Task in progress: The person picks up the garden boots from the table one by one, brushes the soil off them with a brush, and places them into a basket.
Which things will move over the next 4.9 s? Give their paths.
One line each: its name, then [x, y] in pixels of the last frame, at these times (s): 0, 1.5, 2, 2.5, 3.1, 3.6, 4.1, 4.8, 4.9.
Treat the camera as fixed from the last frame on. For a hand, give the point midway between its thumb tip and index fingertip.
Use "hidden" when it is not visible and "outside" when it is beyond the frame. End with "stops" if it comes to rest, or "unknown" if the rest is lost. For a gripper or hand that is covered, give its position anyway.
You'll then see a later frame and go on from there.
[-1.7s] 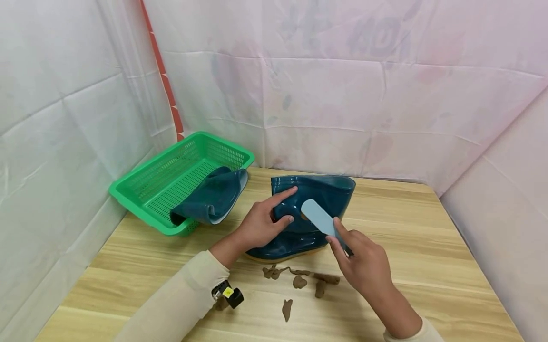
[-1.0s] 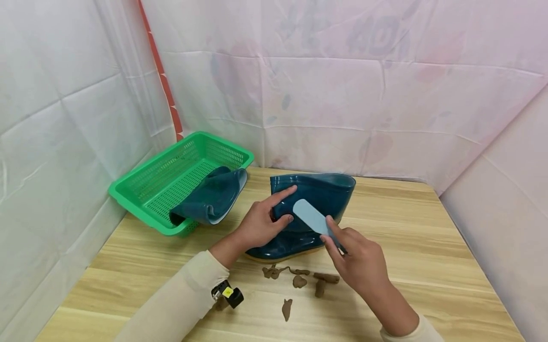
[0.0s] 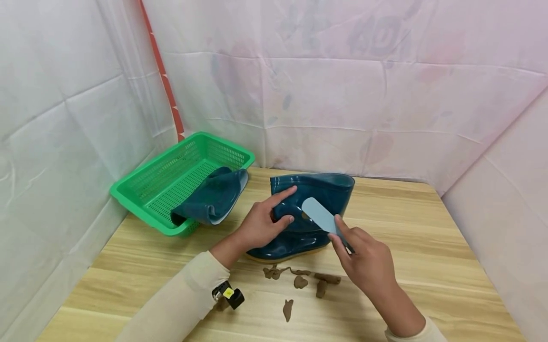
dark teal rubber boot: [307, 215] [306, 211] [307, 212] [306, 212] [309, 213] [314, 210] [312, 207] [312, 242] [315, 251]
light blue brush: [325, 221] [346, 229] [336, 237] [329, 251] [335, 245] [339, 245] [338, 248] [362, 268] [371, 272]
left hand: [300, 204] [300, 202] [300, 203] [300, 203] [302, 202] [309, 193] [305, 194] [301, 225] [300, 235]
right hand: [338, 230] [360, 238] [352, 246] [343, 256] [351, 253] [354, 253] [352, 255] [361, 272] [364, 269]

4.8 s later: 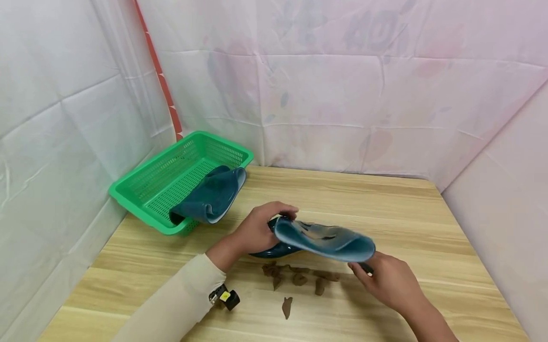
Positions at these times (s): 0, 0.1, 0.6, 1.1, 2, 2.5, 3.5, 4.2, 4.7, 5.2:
dark teal rubber boot: [310, 239] [313, 249] [295, 265] [295, 268] [285, 253] [278, 246] [274, 240] [272, 235] [268, 232] [268, 230]
light blue brush: [361, 265] [370, 269] [350, 253] [353, 255] [353, 257] [357, 255] [352, 254] stops
left hand: [300, 223] [298, 233] [279, 249] [281, 271] [264, 238] [252, 230] [296, 272] [288, 274] [259, 260] [263, 249]
right hand: [360, 269] [363, 266] [363, 258] [365, 260] [368, 265] [372, 264] [367, 263] stops

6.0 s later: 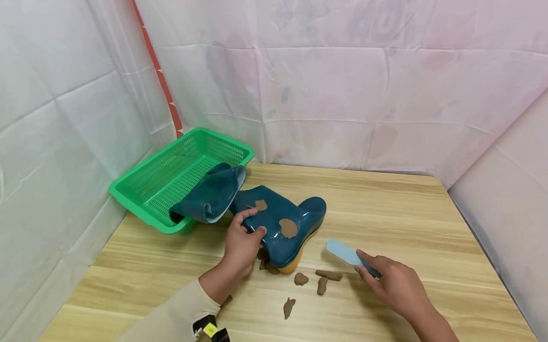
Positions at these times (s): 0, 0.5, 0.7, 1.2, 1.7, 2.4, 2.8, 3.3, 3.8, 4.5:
dark teal rubber boot: [279, 222] [292, 208] [301, 204] [298, 197] stops
light blue brush: [350, 256] [352, 254] [352, 253] [352, 252] [315, 240] [307, 241] stops
left hand: [265, 220] [289, 211] [296, 215] [286, 211] stops
right hand: [365, 264] [368, 263] [368, 262] [366, 261] [329, 247] [322, 248] stops

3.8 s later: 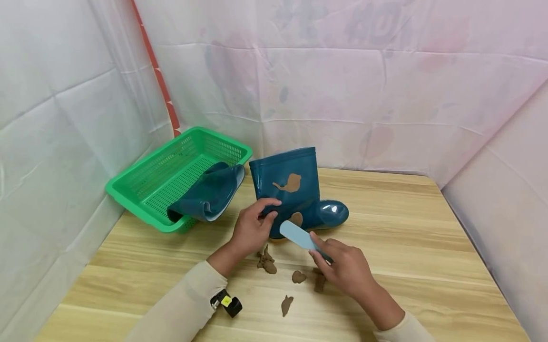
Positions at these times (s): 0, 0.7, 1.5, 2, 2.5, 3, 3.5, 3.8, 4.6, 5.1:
light blue brush: [302, 239] [304, 239] [304, 239] [319, 231] [310, 238] [315, 235] [308, 241] [307, 242] [307, 243] [304, 240]
right hand: [317, 247] [319, 247] [318, 245] [332, 237] [323, 246] [328, 243] [322, 248] [320, 249] stops

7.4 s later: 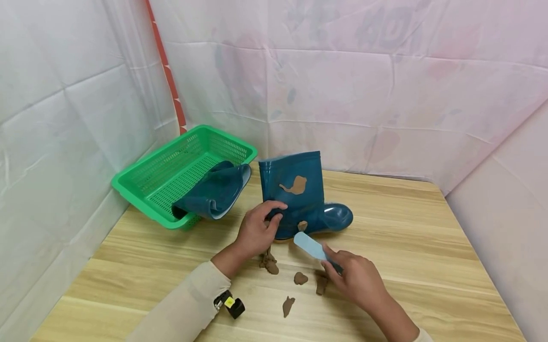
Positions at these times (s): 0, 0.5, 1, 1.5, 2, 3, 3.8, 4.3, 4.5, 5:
light blue brush: [315, 250] [313, 240] [315, 246] [319, 240] [325, 237] [314, 255] [321, 237] [321, 238] [321, 238] [324, 230]
left hand: [289, 213] [289, 213] [289, 213] [289, 214] [289, 214] [289, 214] [289, 215] [290, 216] [289, 208] [281, 195]
right hand: [328, 259] [327, 248] [331, 253] [331, 249] [337, 248] [329, 263] [334, 247] [334, 246] [335, 247] [336, 239]

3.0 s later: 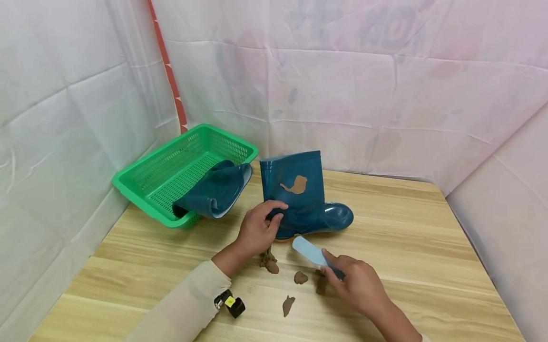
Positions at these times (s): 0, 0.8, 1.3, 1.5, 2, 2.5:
light blue brush: [314, 255] [321, 236] [322, 238] [321, 237] [324, 230] [302, 206]
left hand: [290, 213] [290, 214] [291, 216] [289, 207] [282, 195] [281, 200]
right hand: [329, 262] [335, 246] [335, 246] [335, 247] [336, 238] [317, 218]

